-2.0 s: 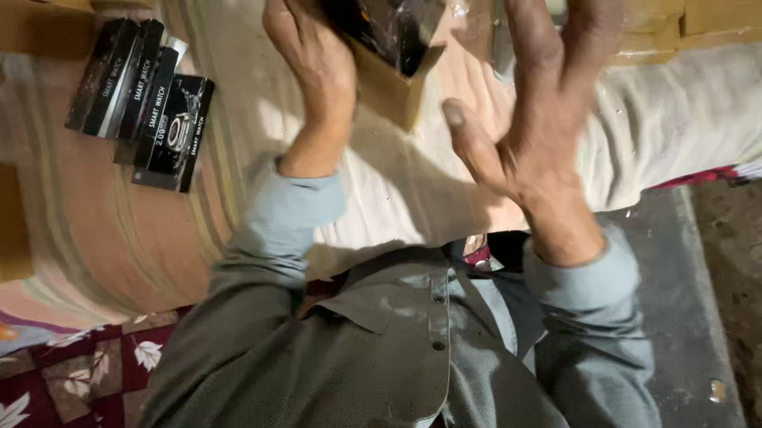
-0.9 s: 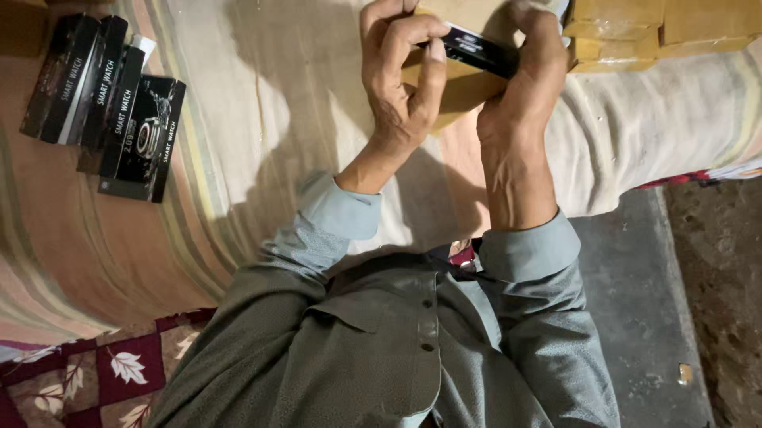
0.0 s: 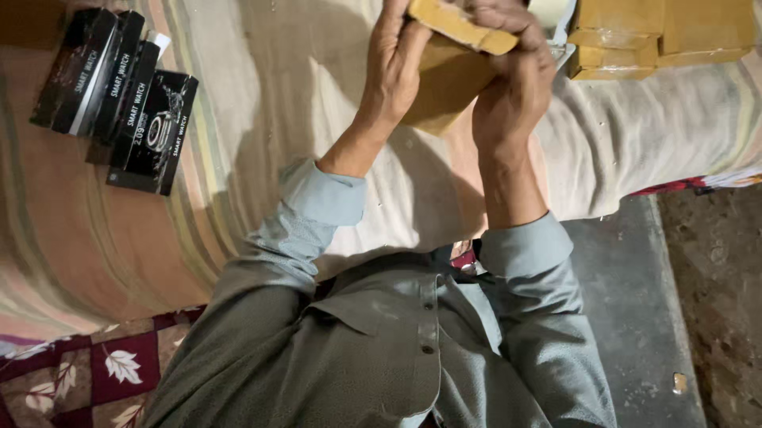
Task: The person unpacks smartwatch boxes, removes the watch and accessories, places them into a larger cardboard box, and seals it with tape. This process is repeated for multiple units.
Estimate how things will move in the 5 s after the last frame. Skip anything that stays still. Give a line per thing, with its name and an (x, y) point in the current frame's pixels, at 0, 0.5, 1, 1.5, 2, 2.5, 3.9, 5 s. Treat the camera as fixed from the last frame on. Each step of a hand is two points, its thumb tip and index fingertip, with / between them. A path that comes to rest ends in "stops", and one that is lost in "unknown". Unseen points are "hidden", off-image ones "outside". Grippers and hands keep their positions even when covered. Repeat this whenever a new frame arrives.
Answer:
brown cardboard box: (452, 69) (445, 71) (444, 80) (442, 81) (373, 84) (373, 82) (373, 82) (364, 87)
black smartwatch box: (455, 36) (459, 48) (465, 49) hidden hidden hidden hidden hidden
piece of clear tape: hidden hidden hidden hidden hidden hidden (521, 95) (509, 164)
left hand: (424, 20)/outside (422, 14)/outside (444, 25)/(441, 19) (459, 98)/(441, 26) (425, 106)/(452, 48) (493, 84)/(494, 69) (508, 78)/(490, 90) (450, 77)/(416, 42)
right hand: (504, 51)/(490, 27) (507, 40)/(485, 23) (501, 38)/(488, 29) (481, 67)/(481, 38) (477, 116)/(478, 93) (581, 43)/(589, 51) (539, 91)/(533, 106) (524, 168)/(554, 120)

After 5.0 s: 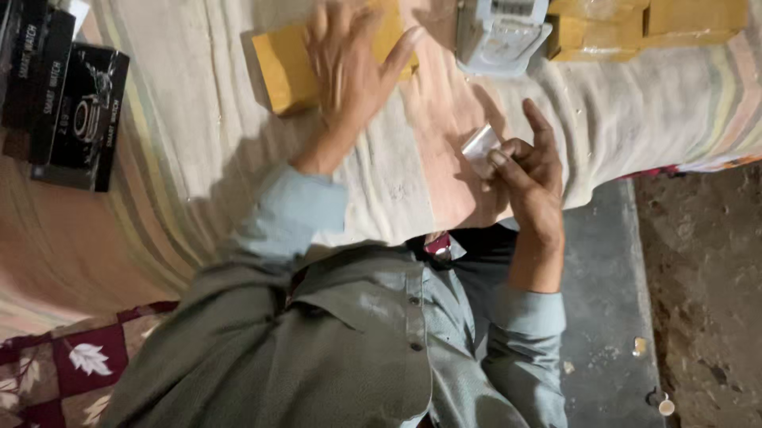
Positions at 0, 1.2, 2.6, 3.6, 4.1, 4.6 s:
brown cardboard box: (327, 57) (294, 75) (307, 49) (377, 67) (372, 67) (372, 76)
piece of clear tape: (481, 149) (341, 103) (350, 36) (382, 31) (374, 56) (365, 61)
left hand: (423, 51)/(386, 8) (345, 126)/(302, 47) (364, 64)/outside (353, 41)/outside (378, 87)/(345, 34) (340, 47)/(322, 45)
right hand: (497, 153)/(528, 103) (351, 98)/(377, 57) (373, 98)/(394, 61) (397, 52)/(435, 15) (380, 72)/(416, 50) (394, 52)/(416, 58)

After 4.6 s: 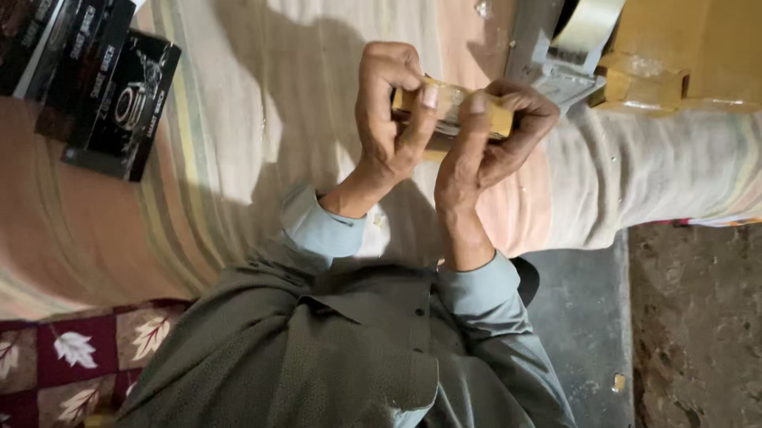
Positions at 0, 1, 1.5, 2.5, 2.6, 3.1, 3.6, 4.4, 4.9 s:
brown cardboard box: (450, 119) (411, 99) (454, 188) outside outside outside (704, 43) (669, 69) (669, 69)
brown cardboard box: hidden hidden hidden hidden hidden outside outside outside (472, 4)
left hand: (432, 92)/(411, 85) (341, 17)/(343, 53) (419, 139)/(415, 133) (522, 137)/(495, 136) (518, 137)/(490, 135) (524, 140)/(499, 143) (528, 126)/(504, 126) (446, 54)/(459, 59) (458, 37)/outside
right hand: (481, 102)/(499, 109) (492, 127)/(502, 99) (492, 238)/(486, 185) outside outside outside outside outside (476, 87)/(496, 45)

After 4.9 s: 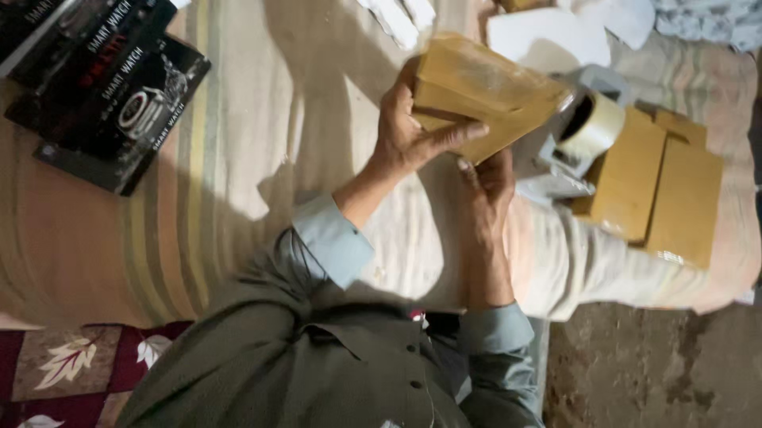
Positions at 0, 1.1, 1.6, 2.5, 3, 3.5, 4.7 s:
brown cardboard box: (486, 95) (408, 65) (382, 77) stops
black smartwatch box: (133, 114) (133, 114) (133, 114) (440, 194) (443, 192) (392, 147) (437, 152)
white tray with smartwatch and accessories: hidden hidden hidden (434, 184) (436, 184) (418, 170) (450, 153)
left hand: (480, 126)/(439, 55) (387, 103)/(417, 73) (227, 136)/(182, 108) (424, 195)/(428, 167) (429, 197)/(424, 173) (388, 160)/(376, 126) (424, 145)/(425, 129)
right hand: (472, 158)/(493, 128) (475, 104)/(476, 102) (447, 172)/(449, 155) (439, 190)/(440, 165) (439, 185)/(446, 158) (443, 186)/(437, 171) (478, 160)/(471, 157)

